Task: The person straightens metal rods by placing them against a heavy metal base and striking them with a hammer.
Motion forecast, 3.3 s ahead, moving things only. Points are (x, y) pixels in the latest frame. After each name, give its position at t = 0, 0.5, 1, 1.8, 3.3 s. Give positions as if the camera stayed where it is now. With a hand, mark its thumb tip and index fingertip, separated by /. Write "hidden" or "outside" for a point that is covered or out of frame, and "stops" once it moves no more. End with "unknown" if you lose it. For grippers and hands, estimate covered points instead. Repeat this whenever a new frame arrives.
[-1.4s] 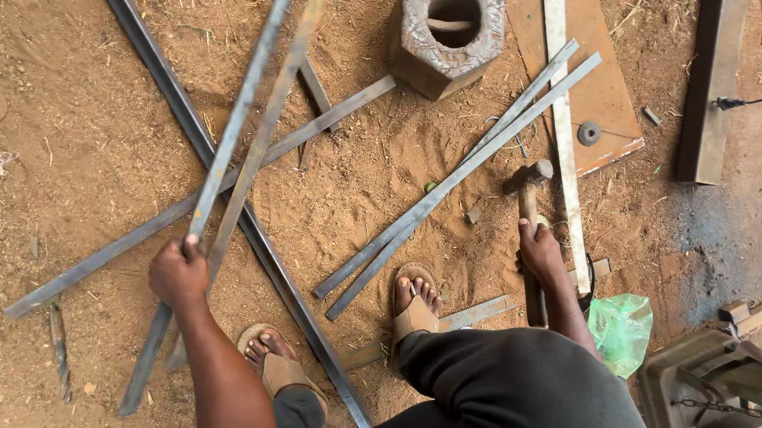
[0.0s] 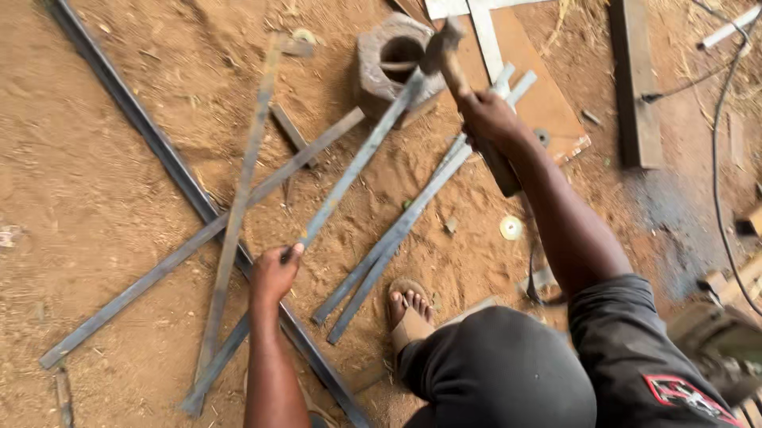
blue-grey flat metal bar: (312, 232) (314, 229) (310, 218) (317, 222) (401, 107)
wooden-handled hammer: (467, 97) (463, 92) (521, 47) (470, 69) (466, 125)
left hand: (301, 248)/(293, 258) (303, 245)/(295, 255) (294, 246)/(285, 248) (306, 239)/(302, 261) (392, 166)/(397, 174)
right hand: (458, 84)/(461, 105) (458, 74)/(463, 90) (522, 2)/(511, 18) (458, 45)/(464, 64) (455, 121)/(464, 134)

